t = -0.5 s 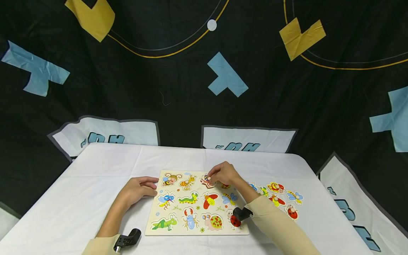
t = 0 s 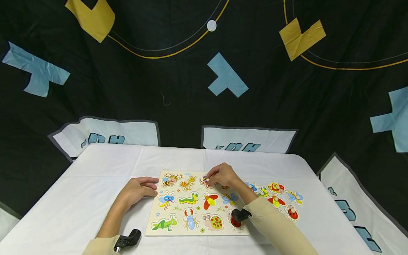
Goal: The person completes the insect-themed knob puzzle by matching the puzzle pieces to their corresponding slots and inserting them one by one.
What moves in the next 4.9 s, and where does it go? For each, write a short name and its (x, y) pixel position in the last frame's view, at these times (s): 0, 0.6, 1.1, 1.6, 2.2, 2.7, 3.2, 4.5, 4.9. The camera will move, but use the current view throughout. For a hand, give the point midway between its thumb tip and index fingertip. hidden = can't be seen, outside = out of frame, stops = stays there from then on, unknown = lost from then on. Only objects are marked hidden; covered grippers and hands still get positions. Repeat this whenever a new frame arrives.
right hand: (203, 180) (203, 181) (203, 181) (203, 181) (205, 180) (213, 177) (220, 177) (244, 177) (252, 176)

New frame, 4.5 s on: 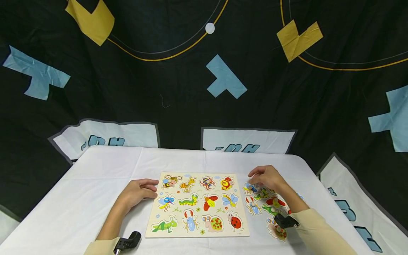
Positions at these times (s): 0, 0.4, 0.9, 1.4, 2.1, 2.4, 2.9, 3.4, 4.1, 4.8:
right hand: (243, 178) (251, 176) (258, 175) (264, 179) (269, 185) stops

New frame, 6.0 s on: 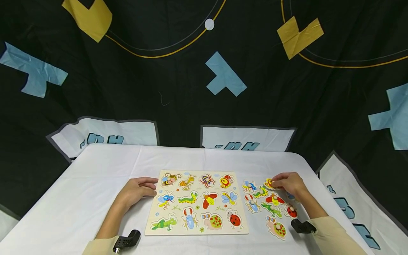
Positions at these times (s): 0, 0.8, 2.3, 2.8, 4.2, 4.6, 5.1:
yellow and red bug puzzle piece: (272, 183) (268, 182) (250, 180) (243, 181) (229, 181) stops
right hand: (267, 182) (264, 180) (245, 177) (238, 178) (226, 178) (223, 178) (222, 179)

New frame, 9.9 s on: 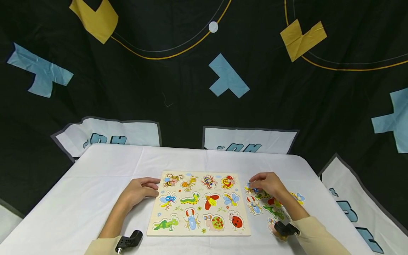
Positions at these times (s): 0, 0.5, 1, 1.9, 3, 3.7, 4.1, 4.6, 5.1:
blue mosquito puzzle piece: (251, 188) (251, 187) (251, 187) (251, 188) (250, 188) (246, 185) (241, 184) (235, 183) (228, 183)
right hand: (244, 182) (244, 186) (244, 188) (244, 187) (244, 186) (241, 184) (236, 183) (231, 182) (224, 181)

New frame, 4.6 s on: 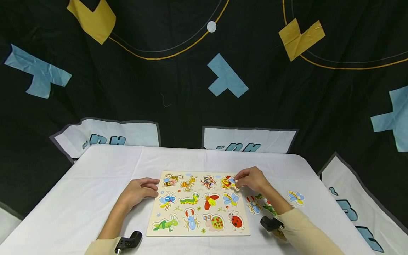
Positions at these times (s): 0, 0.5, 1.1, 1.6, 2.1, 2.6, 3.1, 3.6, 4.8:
blue mosquito puzzle piece: (235, 183) (227, 183) (220, 183) (213, 182) (205, 184) (196, 186) (186, 189) (177, 194) (166, 202)
right hand: (230, 181) (224, 181) (216, 181) (210, 182) (201, 183) (193, 186) (183, 190) (174, 194) (163, 201)

